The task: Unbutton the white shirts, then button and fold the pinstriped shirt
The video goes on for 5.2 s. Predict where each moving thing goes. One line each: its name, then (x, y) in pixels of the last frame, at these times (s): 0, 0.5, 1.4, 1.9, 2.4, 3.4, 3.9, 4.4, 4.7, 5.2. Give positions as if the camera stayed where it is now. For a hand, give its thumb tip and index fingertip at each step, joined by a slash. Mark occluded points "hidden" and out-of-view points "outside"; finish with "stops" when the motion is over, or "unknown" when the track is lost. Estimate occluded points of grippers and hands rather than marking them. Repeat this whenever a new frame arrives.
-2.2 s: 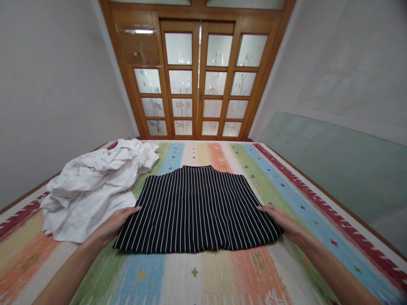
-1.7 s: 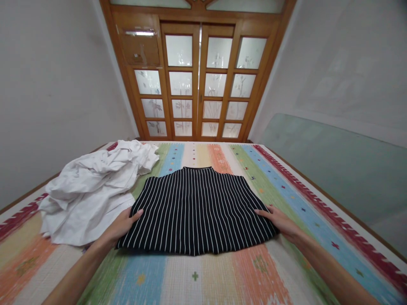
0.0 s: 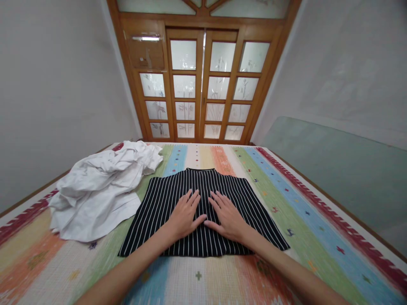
black pinstriped shirt: (203, 209) (203, 209) (200, 211) (201, 197) stops
left hand: (204, 217)/(200, 198) (192, 250)/(196, 212) (167, 239)/(172, 214) (170, 221)/(172, 200) (170, 223)/(172, 201) (193, 178)/(191, 172) (177, 176)/(173, 171) stops
right hand: (208, 224)/(209, 200) (231, 259)/(222, 215) (245, 240)/(243, 212) (238, 225)/(238, 201) (242, 224)/(240, 205) (212, 178)/(217, 172) (228, 177)/(238, 174) (231, 177)/(240, 173) (228, 179)/(229, 171) (228, 178)/(233, 173)

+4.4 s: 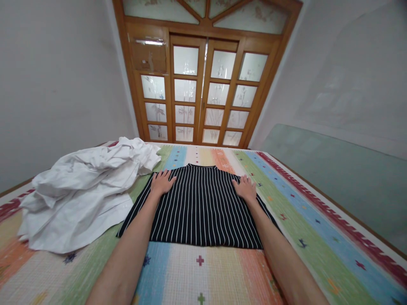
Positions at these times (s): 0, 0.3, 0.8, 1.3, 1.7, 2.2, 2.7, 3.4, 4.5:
left hand: (176, 177)/(170, 171) (175, 176)/(170, 171) (176, 177)/(170, 171) (174, 179)/(171, 172) (169, 178)/(164, 173) (202, 203)/(202, 188) (180, 203)/(179, 188) (190, 220)/(188, 200) (172, 248)/(184, 209)
right hand: (234, 180)/(243, 176) (231, 181)/(232, 174) (230, 181)/(236, 176) (236, 184)/(240, 178) (238, 182)/(245, 178) (205, 193)/(203, 181) (226, 202)/(226, 189) (219, 214)/(221, 189) (247, 253)/(232, 218)

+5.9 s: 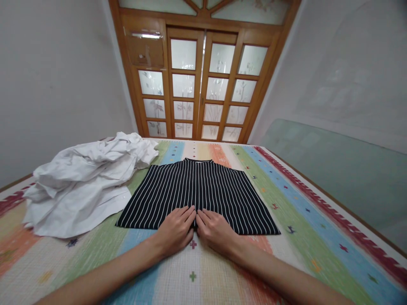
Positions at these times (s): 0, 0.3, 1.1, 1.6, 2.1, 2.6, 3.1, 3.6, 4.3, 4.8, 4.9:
left hand: (191, 227)/(197, 215) (188, 222)/(195, 212) (205, 225)/(212, 211) (217, 223)/(219, 214) (204, 224)/(212, 214) (208, 219)/(211, 210) (190, 213)/(200, 205) (159, 231)/(178, 220) (204, 247)/(214, 227) (204, 237)/(212, 219) (202, 230)/(209, 213)
right hand: (199, 224)/(196, 220) (205, 224)/(199, 215) (235, 223)/(222, 212) (234, 222)/(223, 214) (258, 228)/(239, 216) (247, 224)/(233, 214) (252, 221)/(237, 213) unknown

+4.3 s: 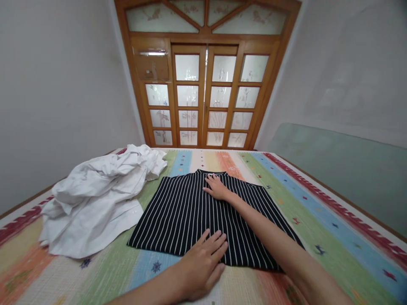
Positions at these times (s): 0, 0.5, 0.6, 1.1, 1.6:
black pinstriped shirt: (211, 214) (213, 212) (212, 210) (220, 211) (215, 217)
left hand: (223, 270)/(233, 246) (223, 259)/(229, 237) (219, 250)/(225, 230) (191, 214)/(197, 206) (176, 206)/(183, 195)
right hand: (202, 188)/(205, 179) (207, 179)/(212, 173) (209, 178)/(216, 172) (222, 180)/(236, 169) (232, 195)/(248, 178)

